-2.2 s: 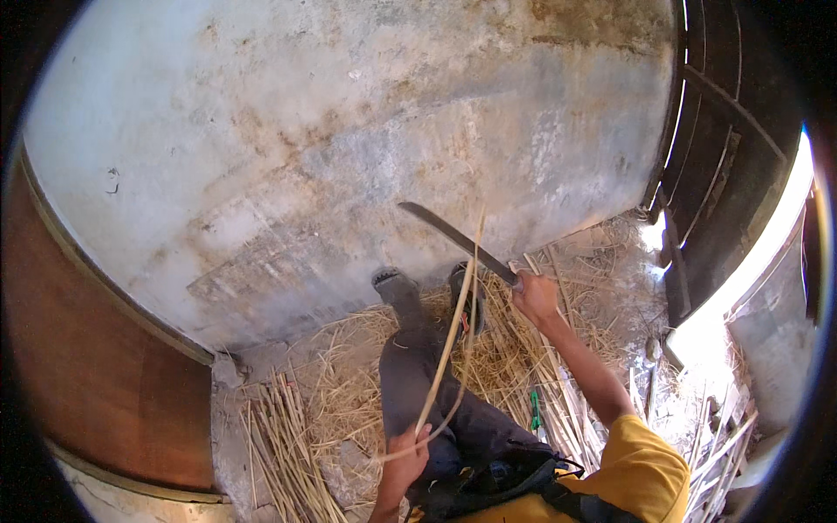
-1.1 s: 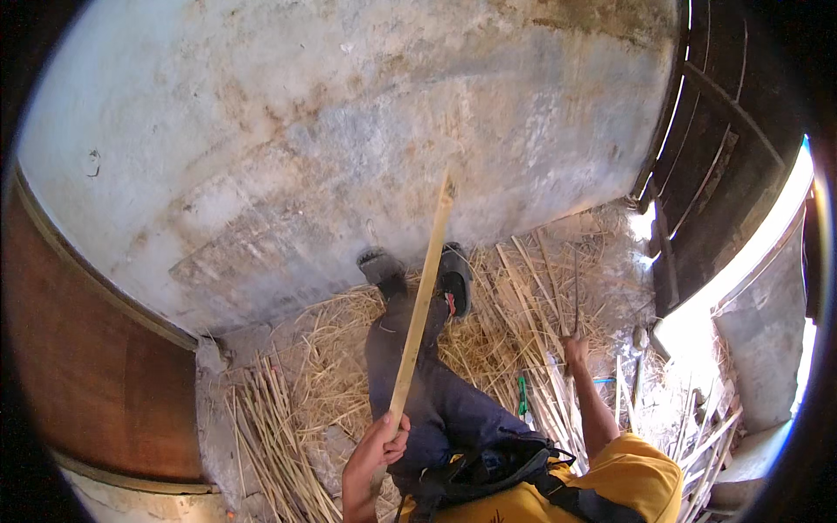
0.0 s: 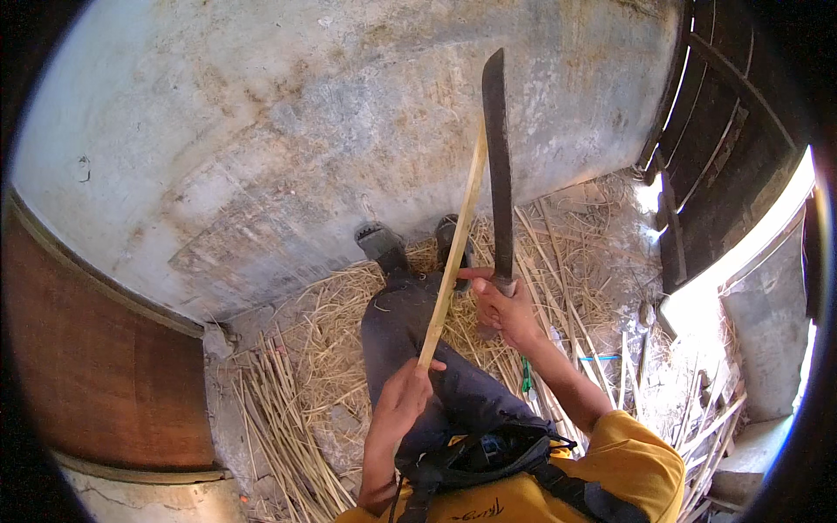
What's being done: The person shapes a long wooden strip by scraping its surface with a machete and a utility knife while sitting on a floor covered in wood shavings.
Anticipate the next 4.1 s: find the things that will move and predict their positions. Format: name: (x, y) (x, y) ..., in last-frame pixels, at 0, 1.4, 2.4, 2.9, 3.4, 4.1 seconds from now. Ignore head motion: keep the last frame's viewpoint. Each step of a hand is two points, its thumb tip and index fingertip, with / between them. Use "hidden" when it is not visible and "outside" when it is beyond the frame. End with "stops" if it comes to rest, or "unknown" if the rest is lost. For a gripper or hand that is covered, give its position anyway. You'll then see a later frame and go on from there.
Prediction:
long pale wooden strip: (451, 271) (379, 234) (367, 213) (365, 205) (359, 209) (359, 218)
dark-bladed machete: (501, 183) (352, 257) (332, 226) (333, 222) (325, 233) (330, 182)
left hand: (421, 366)/(441, 370) (388, 285)/(385, 285) (379, 287)/(378, 289) (379, 287)/(377, 294) (368, 291)/(366, 296) (362, 308)/(360, 315)
right hand: (473, 282)/(463, 276) (421, 263)/(420, 244) (398, 238)/(408, 230) (400, 227)/(405, 218) (395, 219)/(400, 214) (396, 196)/(398, 189)

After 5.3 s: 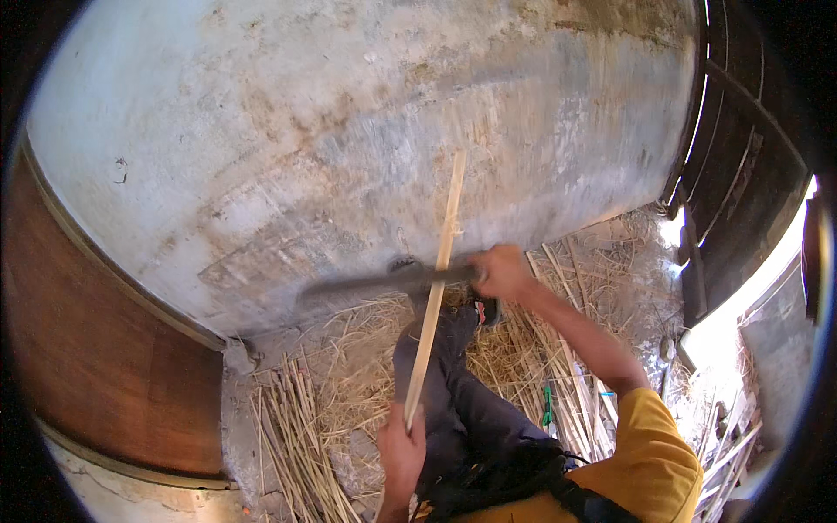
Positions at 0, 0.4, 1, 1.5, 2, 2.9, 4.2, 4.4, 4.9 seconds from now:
long pale wooden strip: (434, 301) (444, 319) (473, 332) (486, 353) (441, 330) (497, 314) (471, 296) (469, 299) (473, 293)
dark-bladed machete: (399, 278) (407, 309) (489, 217) (535, 194) (536, 270) (555, 220) (406, 379) (406, 375) (432, 299)
left hand: (417, 411)/(409, 414) (424, 422)/(416, 422) (435, 438)/(422, 444) (432, 455)/(420, 463) (406, 426)/(419, 447) (445, 408)/(466, 422) (452, 396)/(444, 387) (451, 392)/(441, 385) (451, 396)/(440, 395)
right hand: (476, 276)/(475, 264) (489, 292)/(487, 275) (533, 265)/(532, 257) (559, 245)/(563, 238) (551, 320)/(556, 319) (502, 322)/(506, 321) (501, 381)/(498, 365) (505, 368)/(504, 354) (510, 333)/(509, 311)

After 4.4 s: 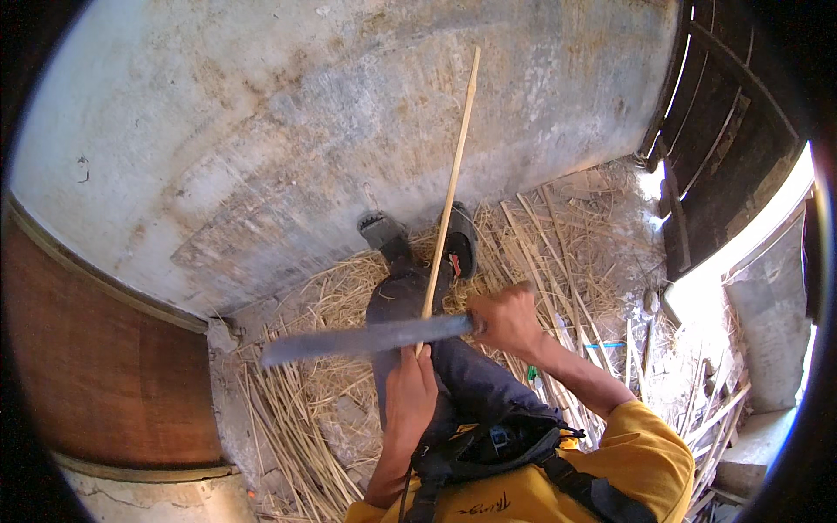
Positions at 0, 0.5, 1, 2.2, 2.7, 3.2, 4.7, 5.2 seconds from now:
long pale wooden strip: (438, 251) (443, 245) (443, 268) (446, 286) (338, 284) (211, 355) (397, 337) (464, 334)
dark-bladed machete: (379, 337) (407, 247) (470, 137) (515, 126) (572, 302) (568, 319) (577, 294) (577, 294)
green utility knife: (532, 373) (532, 373) (532, 373) (532, 373) (532, 373) (532, 373) (528, 340) (529, 351)
left hand: (426, 352)/(416, 345) (428, 356)/(417, 355) (418, 391)/(411, 394) (417, 411)/(415, 432) (340, 381)/(353, 391) (238, 370)/(266, 360) (383, 361)/(398, 357) (462, 364)/(472, 357)
right hand: (482, 324)/(480, 308) (485, 286)/(483, 263) (515, 206)/(515, 199) (535, 176)/(536, 173) (565, 333)/(572, 340) (552, 361)/(556, 356) (524, 348)/(528, 341) (534, 259)/(510, 248)

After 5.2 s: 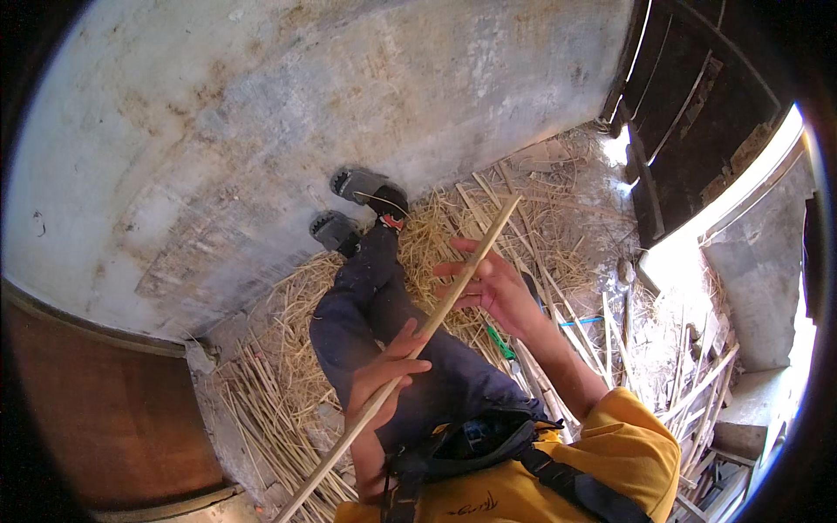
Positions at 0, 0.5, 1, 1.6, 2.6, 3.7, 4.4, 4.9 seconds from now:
long pale wooden strip: (412, 350) (401, 308) (417, 315) (410, 286) (401, 271) (399, 266) (402, 271) (411, 279)
dark-bladed machete: (532, 288) (532, 288) (532, 288) (540, 318) (434, 225) (326, 290) (336, 254) (375, 156)
left hand: (412, 384)/(422, 376) (437, 419)/(429, 383) (383, 375)/(370, 369) (379, 368)/(372, 370) (393, 359)/(391, 363) (391, 365)/(390, 366) (386, 380)/(383, 381) (386, 396)/(381, 392)
right hand: (482, 259)/(456, 247) (484, 233)/(478, 222) (510, 236)/(491, 221) (540, 350)/(555, 355) (499, 300)/(507, 293) (426, 318)/(450, 296) (433, 278)/(454, 261) (458, 214)/(477, 211)

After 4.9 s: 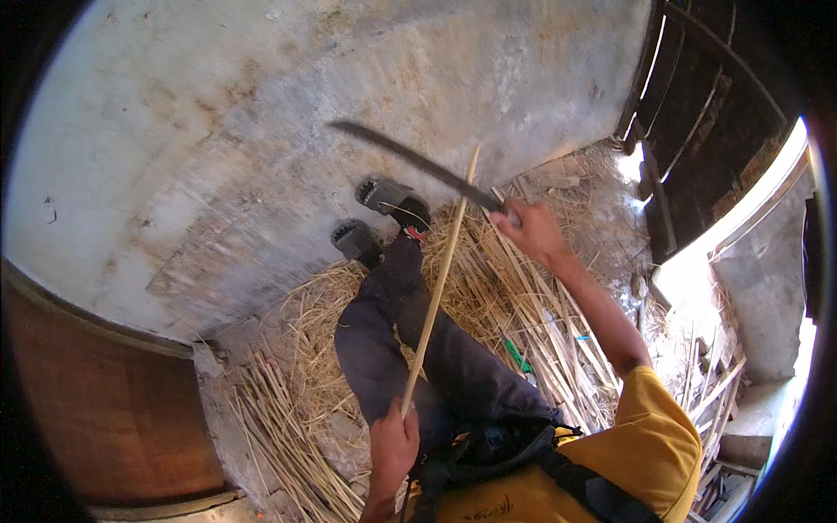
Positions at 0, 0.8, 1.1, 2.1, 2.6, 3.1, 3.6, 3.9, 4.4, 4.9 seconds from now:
long pale wooden strip: (438, 290) (434, 292) (422, 290) (437, 271) (422, 269) (411, 269) (429, 279) (433, 290) (356, 303) (364, 298)
dark-bladed machete: (429, 166) (446, 178) (436, 218) (374, 349) (377, 296) (377, 280) (370, 310) (426, 203) (544, 167) (544, 301)
left hand: (411, 405)/(405, 402) (407, 401)/(404, 402) (400, 408)/(394, 409) (418, 376)/(411, 383) (407, 373)/(403, 381) (398, 380)/(397, 384) (406, 385)/(402, 391) (406, 401)/(402, 407) (360, 427)/(376, 438) (351, 391)/(392, 409)
right hand: (487, 228)/(504, 225) (488, 237)/(501, 229) (492, 230)/(503, 226) (448, 349)/(467, 320) (446, 322)/(465, 303) (447, 306)/(463, 289) (457, 285)/(475, 271) (478, 244)/(492, 238) (560, 203)/(562, 228) (551, 323)/(561, 330)

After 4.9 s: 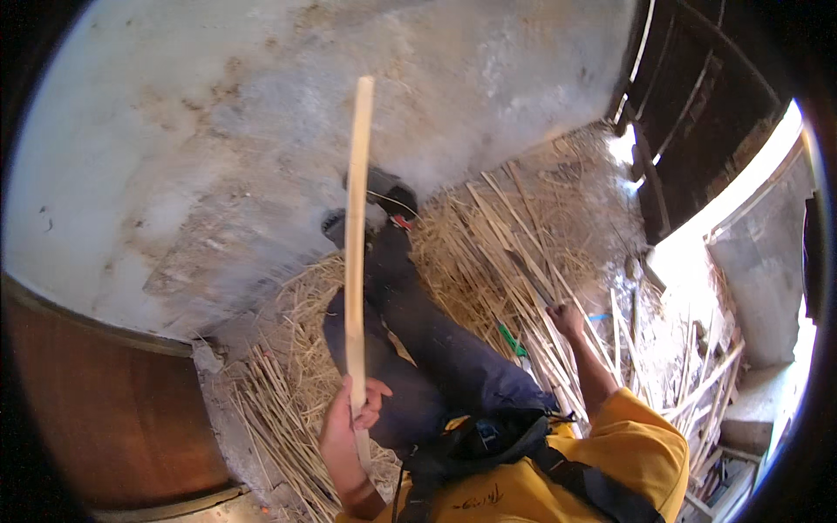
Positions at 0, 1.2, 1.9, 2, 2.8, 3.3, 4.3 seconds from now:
long pale wooden strip: (354, 281) (418, 246) (200, 280) (153, 402) (375, 304) (417, 292) (434, 231)
green utility knife: (510, 339) (511, 332) (524, 257) (506, 265) (488, 253) (524, 211) (433, 306)
left hand: (344, 375)/(385, 392) (396, 341)/(394, 336) (213, 340)/(254, 327) (134, 416)/(149, 383) (340, 327)/(353, 305) (370, 366)/(338, 344) (413, 355)/(419, 356)
right hand: (549, 306)/(559, 314) (506, 344)/(514, 337) (525, 257)/(517, 261) (502, 260)/(492, 268) (488, 226)/(489, 223) (536, 184)/(544, 182) (451, 326)/(450, 298)

